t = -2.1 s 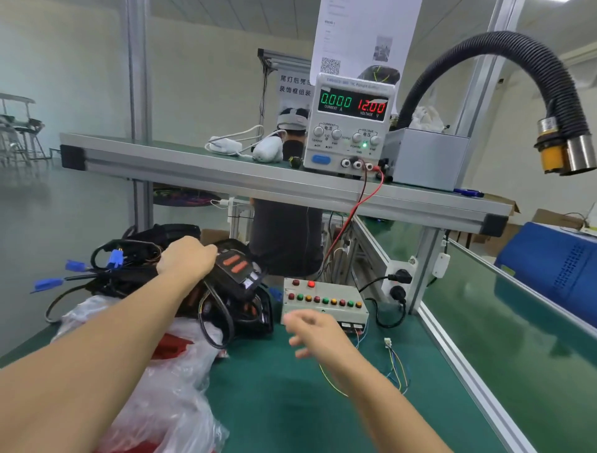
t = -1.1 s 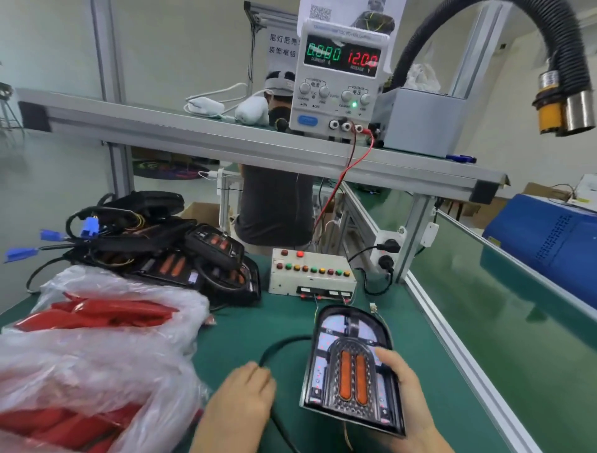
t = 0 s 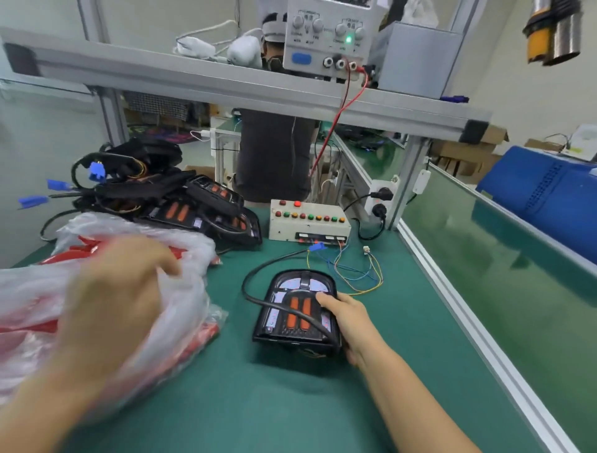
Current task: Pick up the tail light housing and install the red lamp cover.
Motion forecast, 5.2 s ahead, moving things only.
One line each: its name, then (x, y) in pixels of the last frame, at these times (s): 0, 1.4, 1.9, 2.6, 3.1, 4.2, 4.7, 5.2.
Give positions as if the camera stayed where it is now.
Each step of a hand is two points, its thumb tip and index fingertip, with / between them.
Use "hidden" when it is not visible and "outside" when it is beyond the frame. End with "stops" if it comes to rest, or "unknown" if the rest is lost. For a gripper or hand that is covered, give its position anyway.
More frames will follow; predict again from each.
black tail light housing with cable: (298, 311) (296, 307) (296, 307) (291, 299) (292, 279) (297, 283) (299, 282) hidden
curved red lamp cover: hidden (275, 205) (331, 243) (321, 274) (318, 263) (318, 276) (320, 276) hidden
left hand: (144, 265)/(175, 273) (256, 203)/(261, 198) (305, 265)/(325, 263) (272, 264)/(271, 268) (287, 244)/(293, 241) (309, 244)/(307, 249) (312, 235)/(301, 240) unknown
right hand: (314, 299)/(311, 297) (306, 242)/(308, 224) (320, 252)/(317, 246) (333, 294)/(339, 262) (316, 274)/(327, 244) (311, 307)/(303, 297) (312, 303)/(304, 296) unknown

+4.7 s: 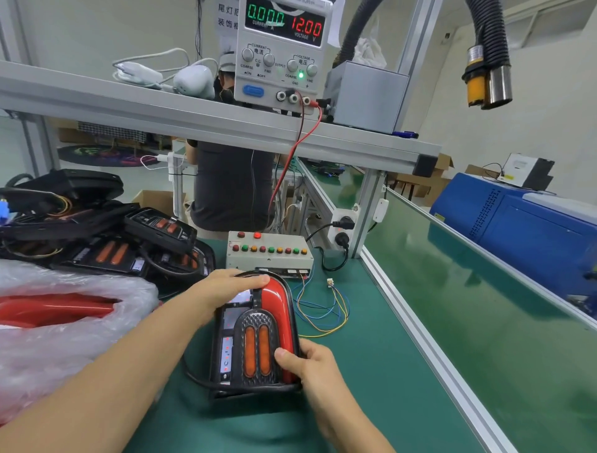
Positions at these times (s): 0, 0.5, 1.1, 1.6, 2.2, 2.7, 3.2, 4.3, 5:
black tail light housing with cable: (256, 336) hidden hidden hidden (253, 356) (238, 372) (238, 372) (272, 324) (269, 315)
curved red lamp cover: (282, 322) hidden hidden hidden (279, 332) (280, 330) (280, 328) (297, 312) (292, 297)
curved red lamp cover: hidden hidden hidden hidden (223, 299) (263, 325) (267, 332) (246, 310) (243, 314)

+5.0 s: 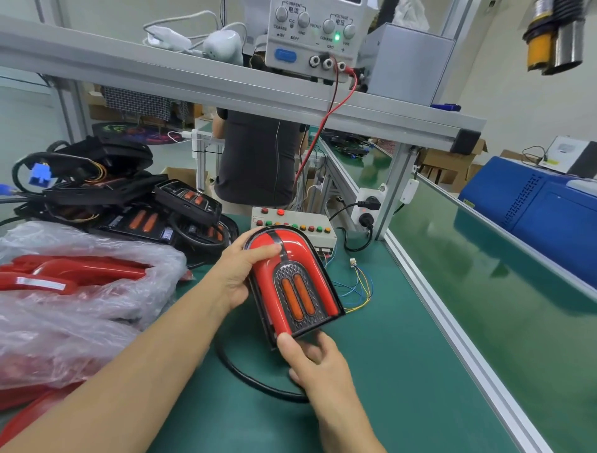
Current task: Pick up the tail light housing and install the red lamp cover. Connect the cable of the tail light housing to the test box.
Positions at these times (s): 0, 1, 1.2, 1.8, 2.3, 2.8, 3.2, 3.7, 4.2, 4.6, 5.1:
black tail light housing with cable: (295, 287) (302, 296) (302, 297) (310, 310) (415, 266) (483, 233) (381, 318) (394, 291) stops
curved red lamp cover: (317, 271) (326, 282) (327, 282) (340, 310) (427, 274) (486, 235) (397, 319) (417, 299) stops
curved red lamp cover: (268, 285) (268, 290) (268, 290) (283, 297) (390, 243) (460, 211) (363, 302) (374, 295) (389, 286) stops
left hand: (283, 250)/(274, 228) (286, 252)/(289, 253) (283, 255)/(284, 254) (321, 259)/(331, 244) (242, 319)/(221, 307) (212, 244)/(216, 231) (216, 225)/(225, 212) (286, 237)/(294, 228) (318, 232)/(329, 233) (311, 230)/(314, 209) (351, 279)/(376, 268)
right hand: (272, 338)/(294, 328) (263, 345)/(273, 324) (264, 346)/(275, 325) (343, 299)/(291, 298) (453, 252)/(410, 238) (551, 217)/(481, 200) (395, 296)/(384, 298) (342, 284)/(322, 234) (307, 313)/(299, 313) (326, 297)/(329, 290) (403, 265)/(401, 267)

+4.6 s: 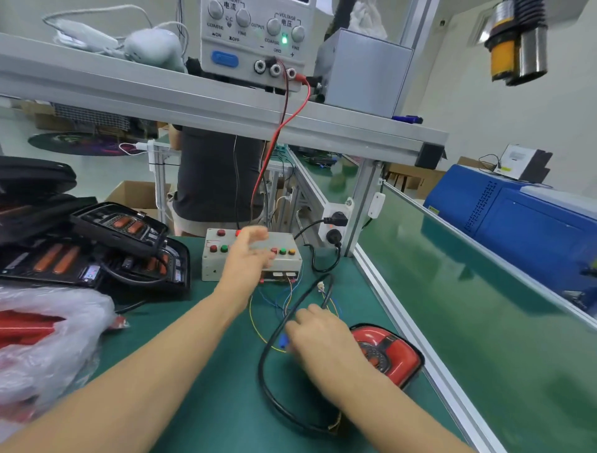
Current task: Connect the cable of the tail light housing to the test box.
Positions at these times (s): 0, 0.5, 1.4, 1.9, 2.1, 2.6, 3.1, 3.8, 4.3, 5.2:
black tail light housing with cable: (381, 359) (381, 359) (381, 359) (381, 359) (381, 359) (381, 359) (381, 359) (363, 373) (336, 323) (330, 314)
curved red lamp cover: (402, 365) (402, 365) (402, 365) (402, 365) (402, 365) (402, 365) (402, 365) (386, 395) (358, 337) (353, 322)
curved red lamp cover: (366, 334) (366, 334) (366, 334) (366, 334) (366, 334) (366, 334) (366, 334) (349, 336) (320, 300) (312, 293)
white test connector with coloured wires: (321, 287) (321, 287) (267, 284) (269, 272) (258, 260) (248, 257) (255, 278) (234, 272) (209, 286) (209, 286)
left hand: (272, 256)/(274, 234) (320, 307)/(347, 291) (251, 277)/(261, 283) (257, 270)/(265, 273) (246, 258)/(255, 259) (237, 257)/(244, 256) (247, 275)/(254, 279) (227, 274)/(235, 274) (256, 260)/(246, 227) (243, 284)/(250, 235)
right hand: (289, 339)/(292, 330) (375, 299)/(373, 301) (309, 284)/(305, 313) (293, 276)/(302, 312) (324, 240)/(312, 266) (284, 270)/(285, 293) (271, 272)/(278, 299) (396, 355)/(413, 409) (353, 320)/(354, 322) (354, 311)/(349, 312)

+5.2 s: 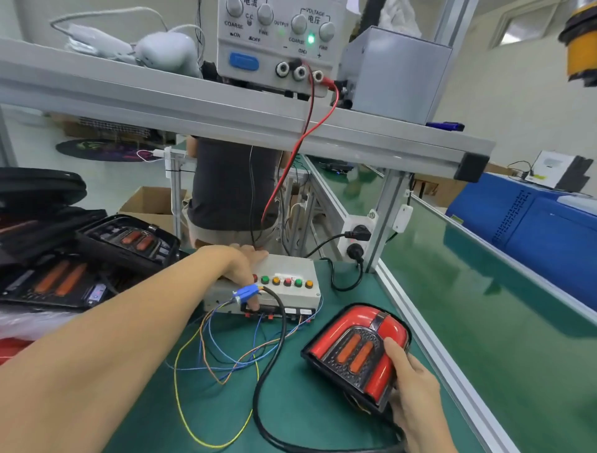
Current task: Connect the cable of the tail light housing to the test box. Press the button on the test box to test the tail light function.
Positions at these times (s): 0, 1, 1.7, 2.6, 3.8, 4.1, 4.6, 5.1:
black tail light housing with cable: (358, 354) (353, 357) (362, 393) (365, 374) (385, 382) (385, 384) (381, 379) (378, 378)
curved red lamp cover: (385, 364) (386, 390) (405, 443) (398, 411) (439, 422) (441, 424) (430, 410) (422, 407)
curved red lamp cover: (338, 330) (331, 315) (333, 331) (339, 329) (352, 347) stops
left hand: (257, 306)/(265, 250) (300, 332)/(284, 305) (303, 352)/(316, 352) (303, 335)/(315, 336) (199, 301)/(219, 263) (204, 293)/(221, 262) (264, 316)/(276, 267) (294, 326)/(290, 272)
right hand: (382, 344)/(375, 343) (366, 336)/(375, 323) (380, 355)/(331, 338) (370, 354)/(352, 333) (430, 350)/(368, 340) stops

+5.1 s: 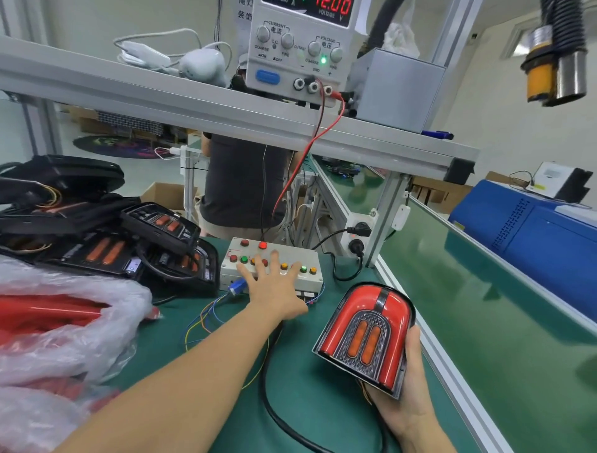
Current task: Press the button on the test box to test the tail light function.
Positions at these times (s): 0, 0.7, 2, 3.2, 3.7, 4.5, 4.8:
black tail light housing with cable: (367, 336) (365, 333) (367, 330) (363, 329) (362, 329) (353, 333) (341, 331)
curved red lamp cover: (395, 341) (394, 339) (395, 335) (390, 336) (390, 335) (379, 336) hidden
curved red lamp cover: (344, 319) (342, 316) (346, 310) (341, 312) (341, 311) (334, 321) (333, 323)
white test connector with coloured wires: (229, 291) (229, 291) (229, 291) (229, 291) (229, 291) (246, 288) (291, 281)
left hand: (299, 305)/(297, 259) (299, 307)/(302, 264) (293, 296)/(303, 261) (288, 285)/(306, 265) (242, 259)/(256, 257) (236, 288)/(238, 296) (283, 284)/(293, 277)
right hand: (412, 325)/(363, 318) (412, 324)/(364, 315) (414, 323)/(365, 317) (407, 320)/(359, 315) (407, 319)/(359, 317) (381, 318)/(367, 339) (346, 289)/(351, 269)

